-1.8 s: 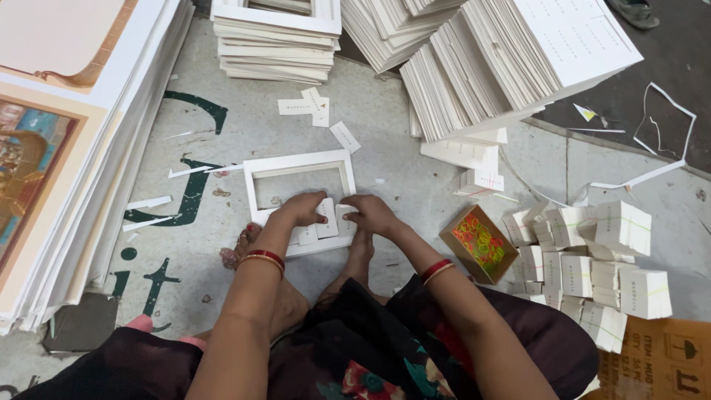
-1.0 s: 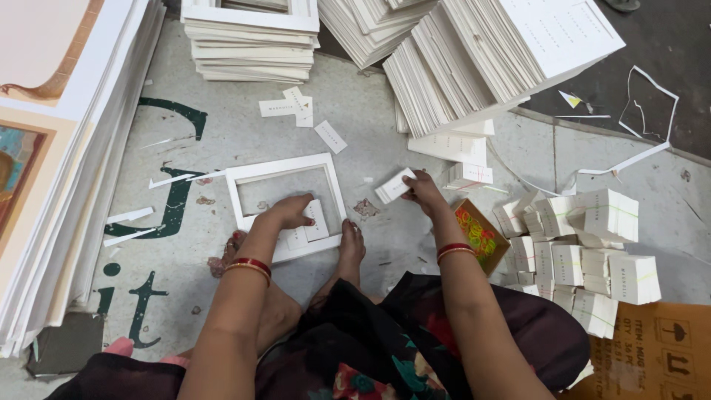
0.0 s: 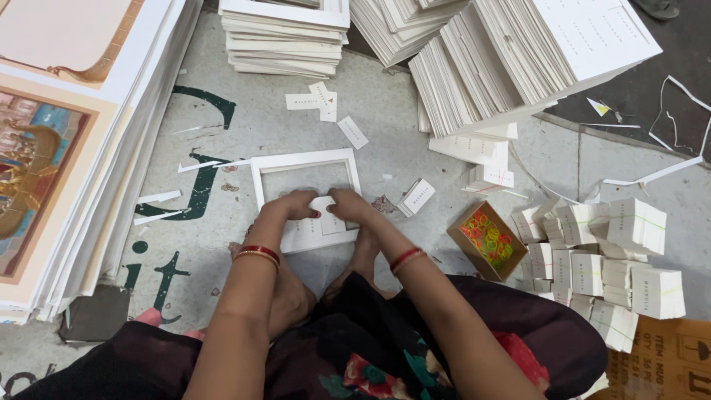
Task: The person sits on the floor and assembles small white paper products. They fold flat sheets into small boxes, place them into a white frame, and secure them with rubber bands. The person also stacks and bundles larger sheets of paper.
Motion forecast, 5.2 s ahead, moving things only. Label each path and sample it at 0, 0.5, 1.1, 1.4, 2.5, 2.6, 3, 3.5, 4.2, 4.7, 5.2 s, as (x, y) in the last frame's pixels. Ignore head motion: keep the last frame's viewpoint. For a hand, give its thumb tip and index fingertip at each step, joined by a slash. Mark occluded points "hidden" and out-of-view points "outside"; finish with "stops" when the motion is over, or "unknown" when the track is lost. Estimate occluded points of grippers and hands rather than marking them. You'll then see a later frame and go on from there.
small stack of white cards: (329, 216) (328, 214) (347, 179) (352, 183) (359, 171) (364, 169) (367, 173) (377, 170) (374, 180) stops
thick stack of white cards: (303, 231) (303, 231) (303, 231) (303, 231) (303, 231) (303, 231) (303, 231) (303, 231) (303, 231) (271, 222) (269, 229)
left hand: (321, 217)/(320, 202) (322, 215)/(320, 193) (333, 163)/(331, 156) (331, 161)/(335, 162) (353, 155)/(352, 144) (355, 152)/(358, 140) (338, 142)/(359, 142) (341, 147)/(344, 138) (276, 222)/(274, 207) (269, 185)/(253, 171) (272, 190)/(264, 195)
right hand: (325, 209)/(326, 198) (318, 204)/(322, 189) (352, 166)/(358, 159) (356, 164)/(360, 162) (357, 150)/(363, 145) (362, 150)/(368, 144) (360, 157)/(380, 135) (364, 160)/(371, 145) (344, 171)/(347, 155) (272, 214)/(279, 198) (270, 200)/(277, 200)

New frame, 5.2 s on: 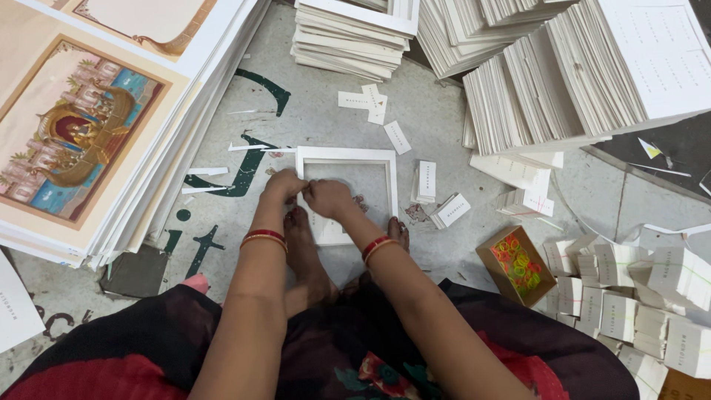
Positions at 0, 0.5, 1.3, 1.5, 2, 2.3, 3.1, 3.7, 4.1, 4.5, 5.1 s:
small stack of white cards: (424, 181) (424, 181) (424, 181) (424, 181) (427, 187) (448, 179) (430, 161) (434, 182) stops
thick stack of white cards: (322, 220) (319, 217) (403, 170) (419, 178) (420, 174) (430, 175) (433, 155) (395, 165) (361, 185) (369, 187) (368, 184)
left hand: (309, 183)/(299, 186) (309, 176)/(301, 187) (384, 137)/(388, 155) (397, 150)/(408, 159) (400, 143)/(406, 155) (403, 134)/(428, 156) (414, 136)/(421, 140) (386, 165)/(381, 146) (353, 202)/(343, 168) (355, 202)/(352, 174) (365, 187)/(354, 171)
right hand: (306, 192)/(312, 193) (304, 192)/(314, 206) (403, 143)/(406, 161) (407, 144)/(415, 150) (442, 139)/(432, 152) (468, 138)/(437, 156) (454, 139)/(447, 145) (398, 164)/(391, 148) (360, 189)/(358, 176) (362, 190)/(366, 171) (413, 173)/(424, 163)

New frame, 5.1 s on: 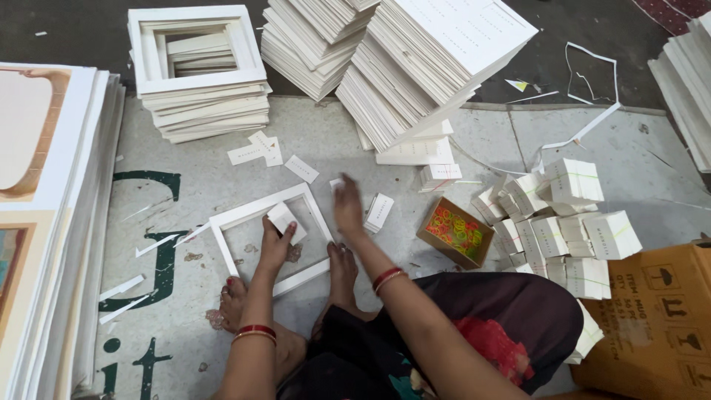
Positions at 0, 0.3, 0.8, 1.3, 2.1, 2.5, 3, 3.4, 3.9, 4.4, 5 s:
small stack of white cards: (379, 212) (379, 212) (379, 212) (379, 212) (379, 212) (379, 212) (378, 215) (377, 207) (364, 195) (361, 195) (292, 202)
small stack of white cards: (338, 187) (338, 195) (326, 193) (346, 178) (285, 208) hidden hidden hidden hidden hidden hidden
thick stack of white cards: (287, 222) (283, 217) (266, 210) (265, 211) (278, 209) (292, 206) (282, 209) (278, 209) (276, 205) stops
left hand: (295, 223)/(279, 212) (288, 215)/(277, 209) (270, 207)/(258, 200) (266, 206)/(257, 198) (260, 198)/(269, 188) (289, 201)/(278, 194) (277, 199)/(279, 192) (275, 199)/(273, 191) stops
right hand: (332, 190)/(339, 177) (332, 191)/(349, 194) (326, 201)/(349, 185) (341, 188)/(351, 171) (293, 206)/(288, 196) (293, 210)/(299, 194) (378, 194)/(388, 204) (364, 208)/(393, 211) (371, 204)/(375, 191) (357, 194)/(360, 185) (301, 200)/(297, 186)

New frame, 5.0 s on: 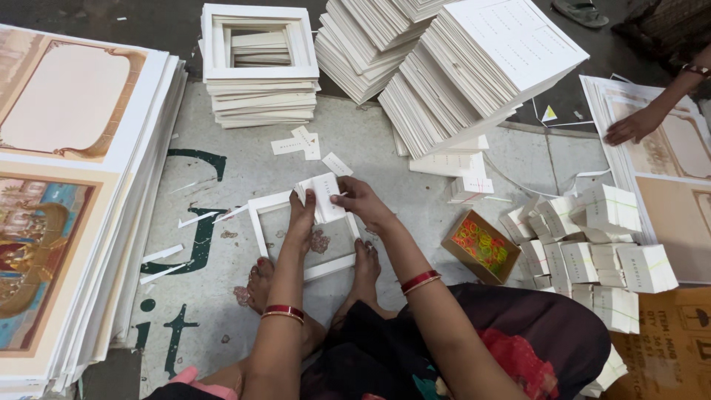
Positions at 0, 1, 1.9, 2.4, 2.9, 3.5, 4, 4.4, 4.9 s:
small stack of white cards: (328, 197) (402, 223) stops
thick stack of white cards: (308, 198) hidden (299, 231) (316, 206) (332, 188) (374, 210) (357, 200) (360, 210) (354, 219)
red rubber band: hidden hidden hidden hidden hidden (414, 181) (393, 168) (415, 191) (406, 195)
left hand: (310, 188)/(302, 186) (324, 235)/(295, 198) (314, 254)/(296, 214) (317, 210)/(321, 194) (338, 196)/(340, 167) (370, 228)/(381, 197) (353, 225)/(361, 188) (351, 239)/(363, 208) (344, 242)/(354, 216)
right hand: (334, 197)/(331, 183) (295, 232)/(301, 201) (317, 210)/(304, 200) (458, 228)/(460, 227) (455, 236)/(455, 236) (416, 186)/(419, 179) (393, 175)/(395, 166) (413, 187)/(416, 188) (405, 195)/(404, 194)

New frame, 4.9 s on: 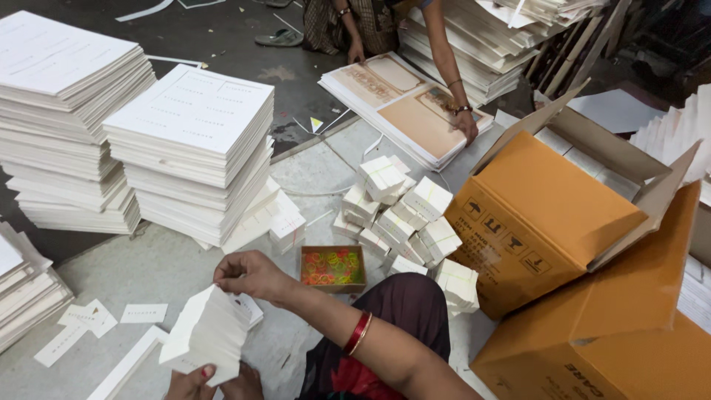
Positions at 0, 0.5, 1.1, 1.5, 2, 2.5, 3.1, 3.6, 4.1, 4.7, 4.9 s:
thick stack of white cards: (207, 333) (219, 335) (252, 335) (273, 315) (241, 308) (195, 327) (259, 338) (281, 322) (284, 360) (230, 383) (248, 372)
red rubber band: (219, 284) (220, 285) (270, 294) (257, 285) (254, 317) (219, 305) (249, 301) (277, 297) (274, 355) (206, 357) (226, 367)
left hand: (209, 365)/(208, 329) (219, 369)/(216, 330) (258, 372)/(250, 300) (287, 347)/(262, 291) (241, 310)/(245, 297) (157, 374)/(196, 286) (269, 389)/(246, 296) (290, 369)/(270, 277) (213, 386)/(265, 308) (190, 356)/(223, 278) (220, 387)/(236, 287)
right hand: (217, 285)/(217, 284) (222, 274)/(222, 276) (269, 286)/(278, 291) (259, 255)/(254, 281) (260, 310)/(265, 307) (310, 206)/(296, 252) (294, 212)/(240, 278) (291, 267)/(253, 297) (317, 226)/(272, 285) (316, 246)/(283, 279) (331, 218)/(259, 264)

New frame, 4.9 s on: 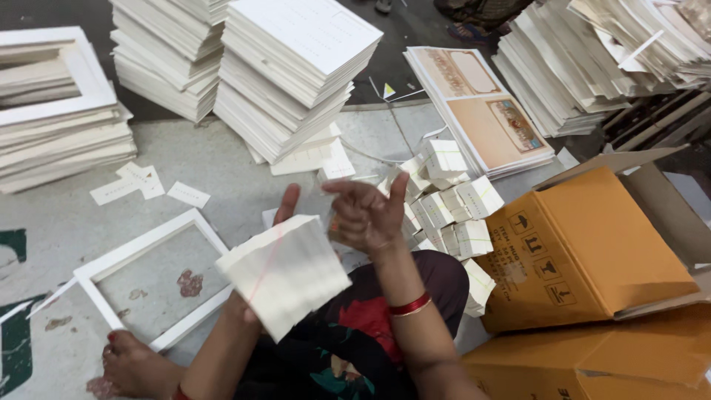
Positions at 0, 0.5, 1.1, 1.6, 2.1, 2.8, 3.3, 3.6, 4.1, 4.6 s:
thick stack of white cards: (286, 276) (349, 287) (340, 289) (299, 229) (318, 222) (293, 213) (260, 218) (296, 259) (327, 257) (320, 252)
red rubber band: (267, 264) (364, 264) hidden hidden (332, 207) (298, 207) (300, 215) (326, 233) (338, 254) (315, 237)
left hand: (263, 276)/(296, 201) (340, 332)/(346, 229) (327, 331)/(340, 241) (314, 272)/(282, 177) (331, 256)/(299, 190) (312, 237)/(265, 197) (258, 236)/(258, 198) (290, 306)/(310, 223) (328, 291)/(315, 216) (327, 284)/(318, 215)
right hand: (404, 175)/(327, 188) (356, 200)/(329, 212) (335, 230)/(339, 224) (339, 200)/(338, 210) (336, 198)/(341, 208) (334, 237)/(331, 221) (370, 206)/(373, 218) (344, 216)/(347, 229) (331, 235)/(318, 225) (321, 261)/(314, 240)

